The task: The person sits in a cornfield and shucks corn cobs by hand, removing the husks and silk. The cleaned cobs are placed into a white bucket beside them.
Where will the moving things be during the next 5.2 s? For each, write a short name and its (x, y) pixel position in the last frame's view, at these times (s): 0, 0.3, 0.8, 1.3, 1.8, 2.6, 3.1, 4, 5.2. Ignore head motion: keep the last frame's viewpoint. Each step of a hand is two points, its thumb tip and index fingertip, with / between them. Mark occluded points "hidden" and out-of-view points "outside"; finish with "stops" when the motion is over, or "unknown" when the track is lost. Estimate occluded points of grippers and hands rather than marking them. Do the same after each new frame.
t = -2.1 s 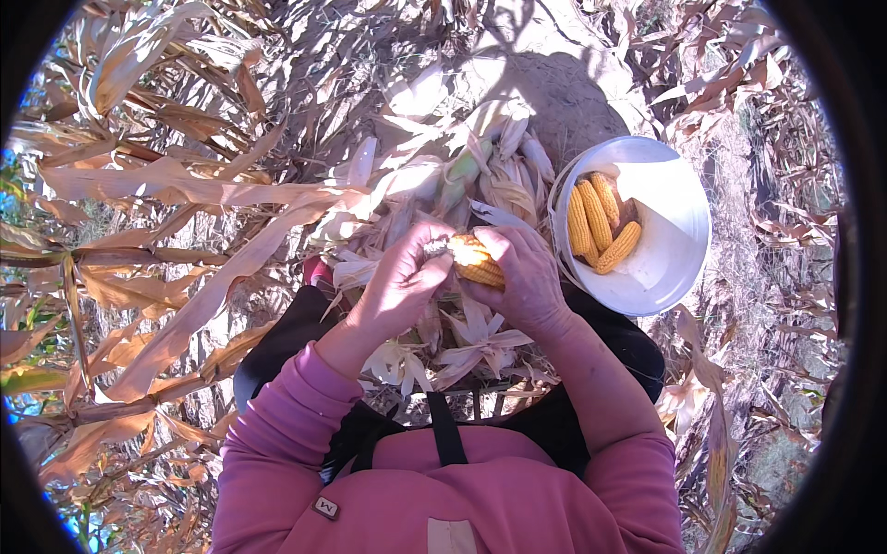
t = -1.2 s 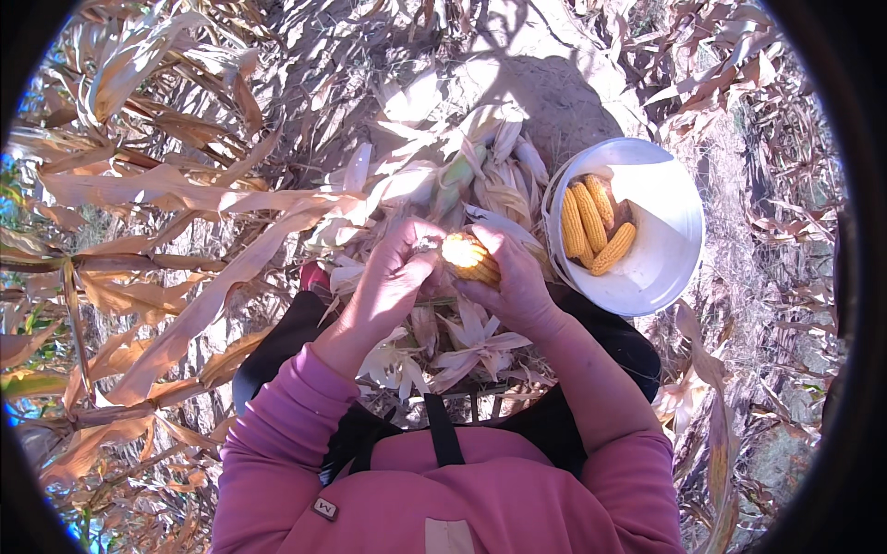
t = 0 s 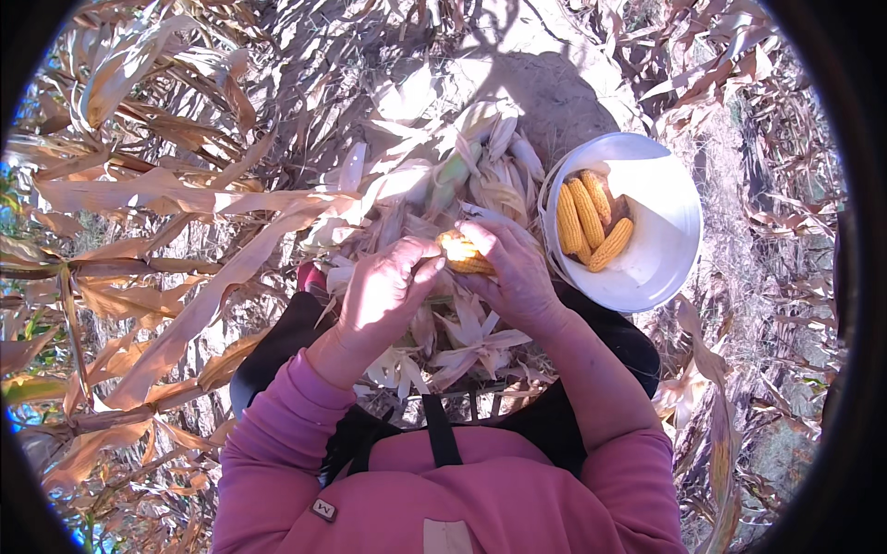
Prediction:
yellow husked corn cob: (467, 253) (464, 252) (464, 252) (450, 261) (444, 277) (438, 286) (433, 294) (448, 282) (436, 280)
left hand: (438, 261)/(436, 255) (434, 263)/(436, 253) (427, 259)/(425, 258) (461, 284)/(448, 242) (465, 282)/(451, 251) (454, 306)/(435, 278) (455, 302)/(441, 268) (454, 307)/(452, 263) (460, 281)/(446, 245)
right hand: (461, 281)/(465, 225) (463, 278)/(465, 225) (459, 278)/(467, 223) (449, 288)/(456, 232) (480, 270)/(477, 248) (474, 288)/(474, 275) (473, 284)/(480, 272) (476, 281)/(484, 268) (457, 313)/(459, 250)

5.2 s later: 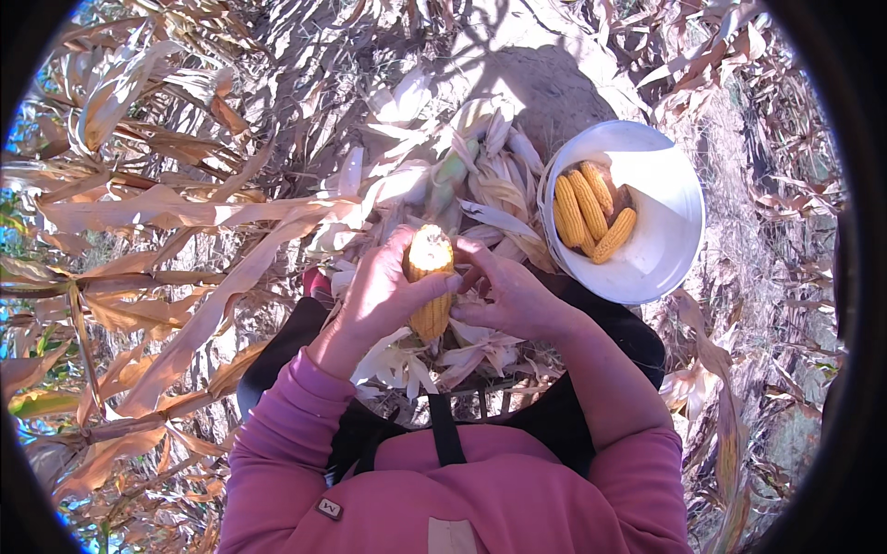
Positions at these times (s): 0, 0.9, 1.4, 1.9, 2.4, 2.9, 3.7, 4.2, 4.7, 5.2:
yellow husked corn cob: (431, 281) (454, 254) (452, 253) (454, 251) (447, 249) (446, 251) (371, 213) (422, 230) (459, 200) (464, 203)
left hand: (454, 281)/(440, 245) (439, 269)/(440, 223) (432, 264)/(440, 222) (438, 265)/(445, 220) (459, 278)/(460, 228) (459, 283)/(458, 230) (345, 196)/(356, 189) (407, 213)/(416, 201) (468, 277)/(468, 276) (450, 267)/(432, 220)
right hand: (454, 312)/(454, 249) (449, 289)/(467, 232) (457, 278)/(473, 227) (449, 296)/(470, 245) (447, 301)/(460, 247) (446, 304)/(458, 243) (440, 339)/(445, 328) (446, 261)/(451, 230) (489, 229)/(480, 211) (515, 210)/(479, 219)

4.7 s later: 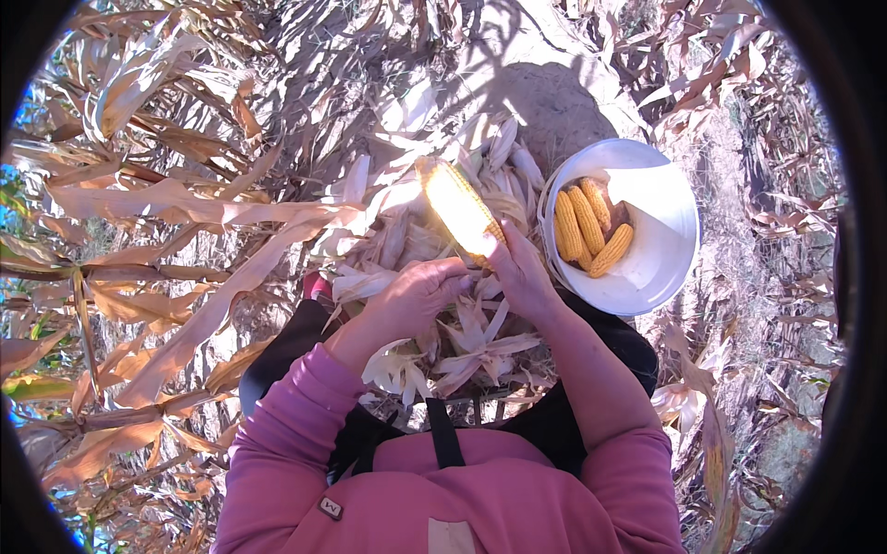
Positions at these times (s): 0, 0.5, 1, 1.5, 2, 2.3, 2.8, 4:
yellow husked corn cob: (463, 211) (468, 213) (459, 232) (475, 210) (460, 226) (465, 224) (466, 226) (441, 240)
left hand: (470, 284)/(469, 283) (453, 274)/(436, 229) (393, 218)/(399, 249) (452, 373)/(465, 331) (450, 255)/(460, 250) (378, 209)/(388, 223) (392, 210)/(420, 224) (437, 251)/(451, 228)
right hand: (491, 239)/(482, 222) (516, 221)/(482, 230) (507, 235)/(478, 232) (525, 214)/(484, 230) (508, 225)/(469, 243) (514, 221)/(472, 245) (515, 219)/(468, 250) (494, 243)/(497, 225)

